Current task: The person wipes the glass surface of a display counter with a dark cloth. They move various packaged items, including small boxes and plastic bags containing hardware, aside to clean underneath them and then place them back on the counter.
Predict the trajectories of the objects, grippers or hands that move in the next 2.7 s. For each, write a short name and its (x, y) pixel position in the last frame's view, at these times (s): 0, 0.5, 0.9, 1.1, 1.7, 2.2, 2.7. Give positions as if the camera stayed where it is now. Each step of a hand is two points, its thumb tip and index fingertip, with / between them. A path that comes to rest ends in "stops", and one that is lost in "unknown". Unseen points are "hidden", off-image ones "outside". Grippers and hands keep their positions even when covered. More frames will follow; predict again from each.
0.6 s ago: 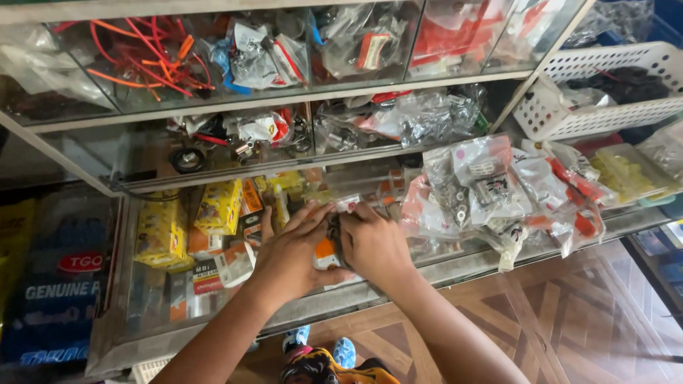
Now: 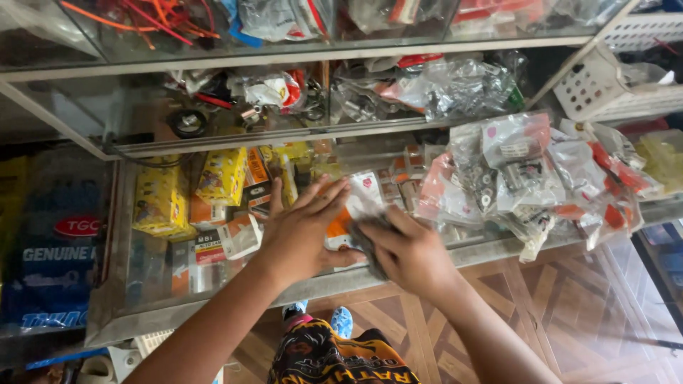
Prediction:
dark cleaning cloth: (366, 243) (357, 218) (359, 207) (369, 234) (392, 260) (401, 257) (389, 268)
white and orange plastic packet: (350, 221) (349, 222) (348, 222) (350, 217) (350, 219) (351, 232) (354, 236)
left hand: (361, 262)/(349, 184) (362, 263)/(347, 186) (363, 262)/(347, 182) (361, 260)/(348, 181) (360, 264)/(350, 181) (373, 248)/(376, 194) (367, 262)/(376, 191)
right hand: (377, 243)/(364, 227) (358, 210)/(355, 201) (361, 201)/(356, 193) (377, 227)/(367, 221) (393, 248)/(389, 237) (407, 224)/(406, 212) (386, 225)/(375, 221)

